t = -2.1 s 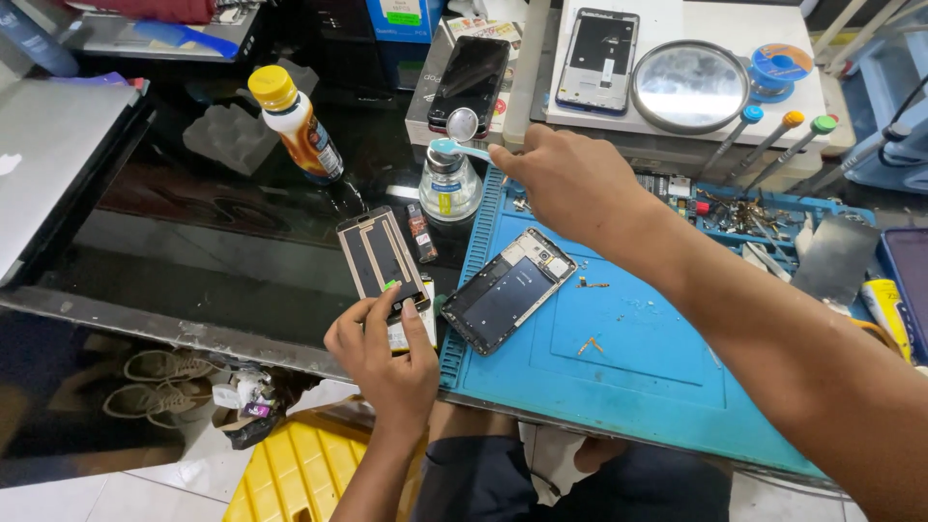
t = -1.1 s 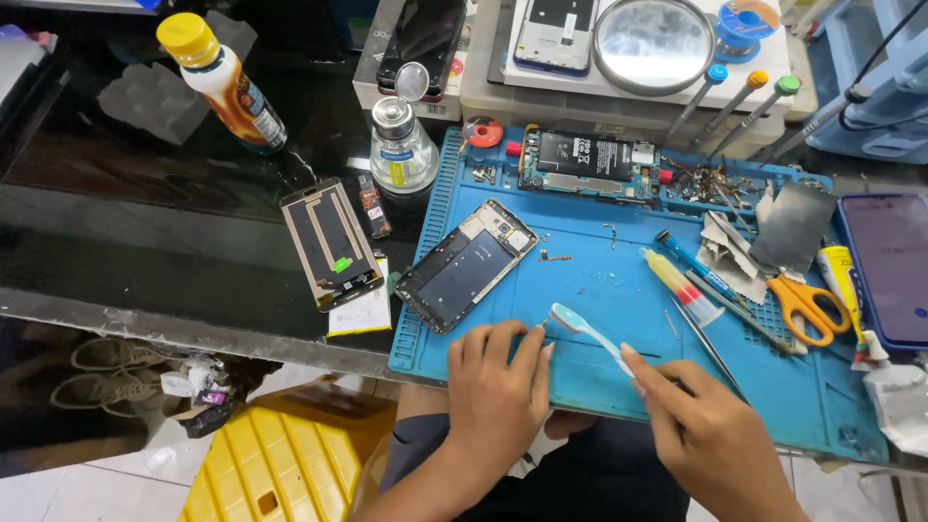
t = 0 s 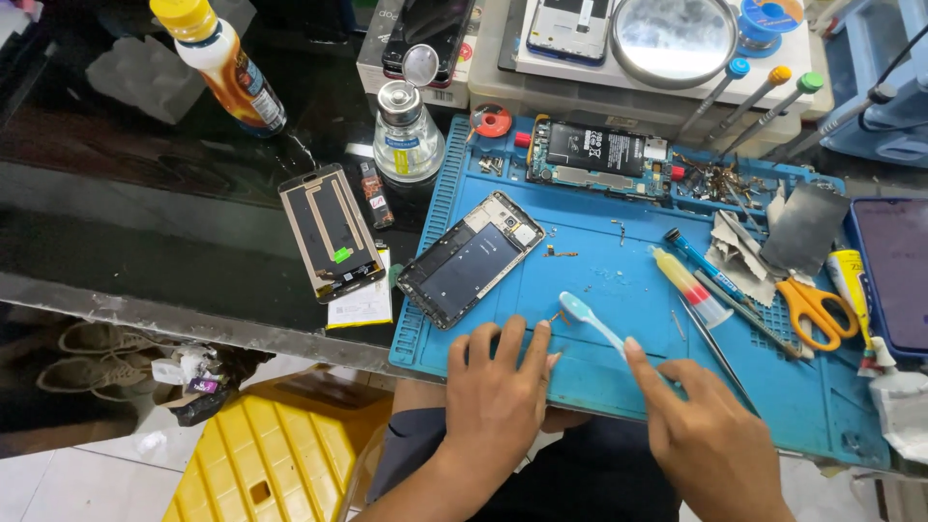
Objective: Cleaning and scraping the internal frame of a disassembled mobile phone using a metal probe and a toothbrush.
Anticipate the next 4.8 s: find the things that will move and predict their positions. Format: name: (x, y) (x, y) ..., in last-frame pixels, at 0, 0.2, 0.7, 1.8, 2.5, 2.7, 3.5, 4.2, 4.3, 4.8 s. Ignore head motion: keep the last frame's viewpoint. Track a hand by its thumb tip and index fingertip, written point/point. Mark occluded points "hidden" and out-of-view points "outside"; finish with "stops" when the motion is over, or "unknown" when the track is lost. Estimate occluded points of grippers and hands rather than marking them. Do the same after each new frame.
light blue and white toothbrush: (621, 345) (623, 342) (648, 352) (609, 358) (632, 355) (602, 354) (626, 350) (642, 346) (624, 360) (660, 353)
small L-shaped copper flex cable: (555, 316) (561, 317) (561, 309) (545, 327) (548, 317) (548, 318) (547, 318) (548, 322) (545, 322) (541, 332)
left hand: (553, 360)/(546, 328) (553, 360)/(545, 327) (503, 324)/(536, 312) (527, 323)/(532, 322) (543, 353)/(536, 315) (541, 355)/(533, 314) (540, 362)/(535, 318) (535, 358)/(534, 318) (511, 357)/(535, 320) (520, 327)/(526, 331)
right hand: (656, 404)/(624, 351) (659, 400)/(627, 351) (675, 400)/(655, 344) (642, 408)/(623, 354) (658, 404)/(640, 348) (639, 409)/(616, 355) (661, 402)/(631, 349) (668, 400)/(642, 346) (668, 401)/(643, 352) (680, 403)/(672, 349)

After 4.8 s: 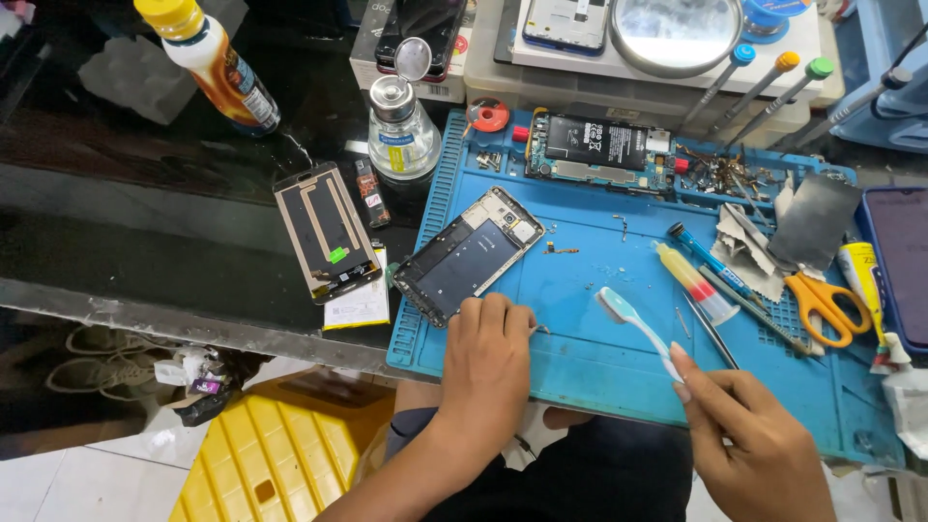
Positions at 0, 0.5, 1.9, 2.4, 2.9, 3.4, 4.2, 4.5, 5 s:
light blue and white toothbrush: (663, 349) (655, 341) (544, 124) (442, 103) (441, 102) (499, 139) (632, 343) (637, 324) (638, 336)
small L-shaped copper flex cable: (541, 329) (555, 292) hidden (559, 308) (560, 318) stops
left hand: (520, 323)/(526, 328) (514, 315)/(543, 308) (529, 335)/(554, 324) (530, 333)/(553, 317) (493, 334)/(520, 309) (514, 360)/(537, 324) (531, 373)/(550, 325) stops
right hand: (684, 400)/(676, 345) (677, 390)/(663, 331) (582, 163)/(556, 119) (504, 126)/(453, 89) (502, 132)/(450, 93) (529, 168)/(502, 131) (690, 376)/(645, 332) (694, 363)/(647, 326) (699, 363)/(653, 329)

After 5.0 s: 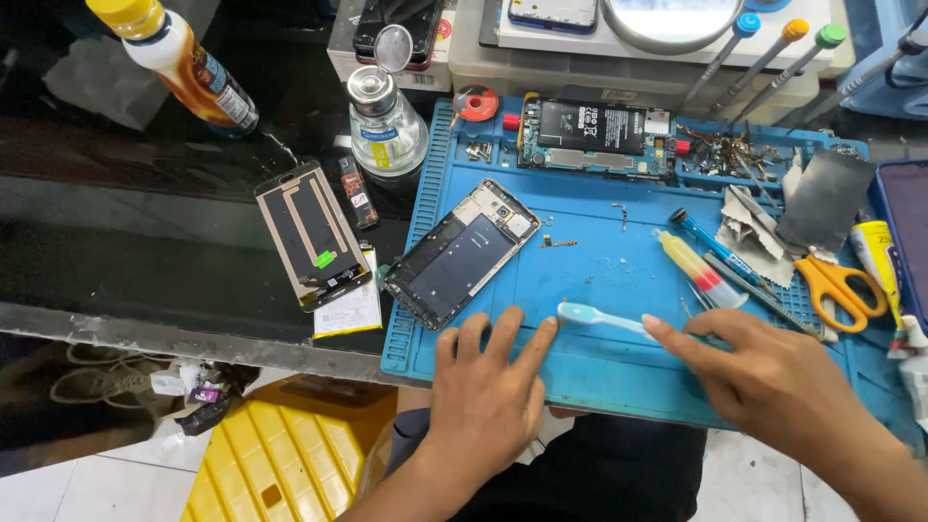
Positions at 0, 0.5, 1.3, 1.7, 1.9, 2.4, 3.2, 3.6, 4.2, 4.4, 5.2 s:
light blue and white toothbrush: (639, 328) (637, 322) (641, 332) (638, 332) (637, 332) (649, 317) (652, 318) (645, 326) (667, 317) (671, 316) (682, 319)
left hand: (530, 371)/(549, 324) (530, 368)/(551, 325) (554, 379)/(562, 331) (555, 379)/(562, 330) (555, 378)/(563, 331) (554, 377)/(562, 332) (554, 377)/(563, 332) (554, 377)/(562, 331) (558, 371)/(561, 345) (557, 345)/(560, 319) (554, 315)/(557, 310)
right hand: (704, 353)/(654, 321) (691, 363)/(646, 321) (704, 360)/(658, 321) (702, 360)/(656, 323) (702, 358)/(657, 322) (701, 361)/(657, 321) (709, 363)/(660, 324) (703, 367)/(658, 328) (718, 358)/(675, 312) (714, 359)/(681, 310) (712, 362)/(690, 313)

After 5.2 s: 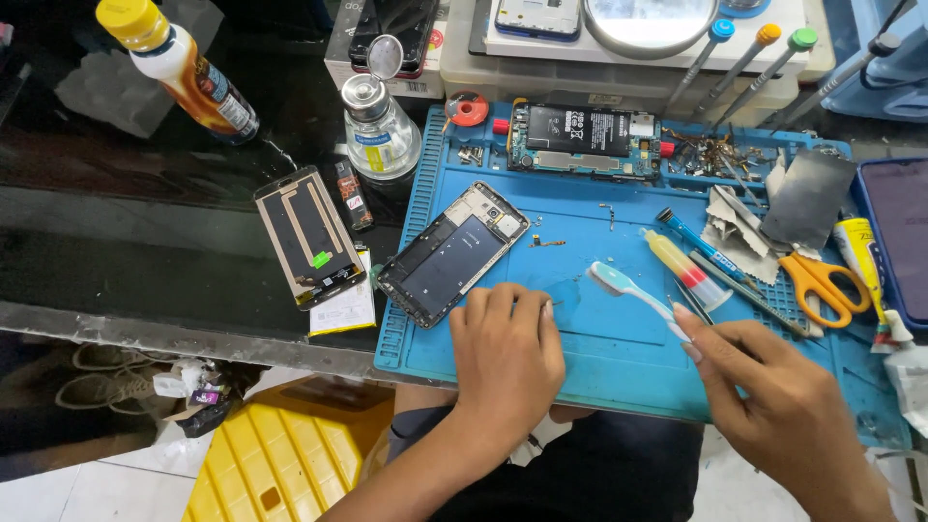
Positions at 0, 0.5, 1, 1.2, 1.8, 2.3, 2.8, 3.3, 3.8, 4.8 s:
light blue and white toothbrush: (668, 315) (631, 341) (614, 352) (609, 354) (623, 338) (617, 350) (614, 342) (588, 278) (578, 267) (583, 260)
left hand: (544, 312)/(547, 307) (534, 328)/(542, 303) (527, 354)/(542, 310) (525, 355)/(539, 313) (540, 373)/(538, 319) (543, 373)/(540, 318) (544, 373)/(540, 317) (546, 376)/(542, 318) (545, 370)/(541, 315) (549, 348)/(543, 303)
right hand: (698, 357)/(676, 309) (668, 381)/(642, 336) (645, 398)/(625, 342) (646, 400)/(624, 345) (651, 391)/(627, 339) (651, 396)/(625, 347) (661, 383)/(630, 337) (576, 308)/(597, 323) (564, 298)/(586, 320) (564, 296)/(582, 317)

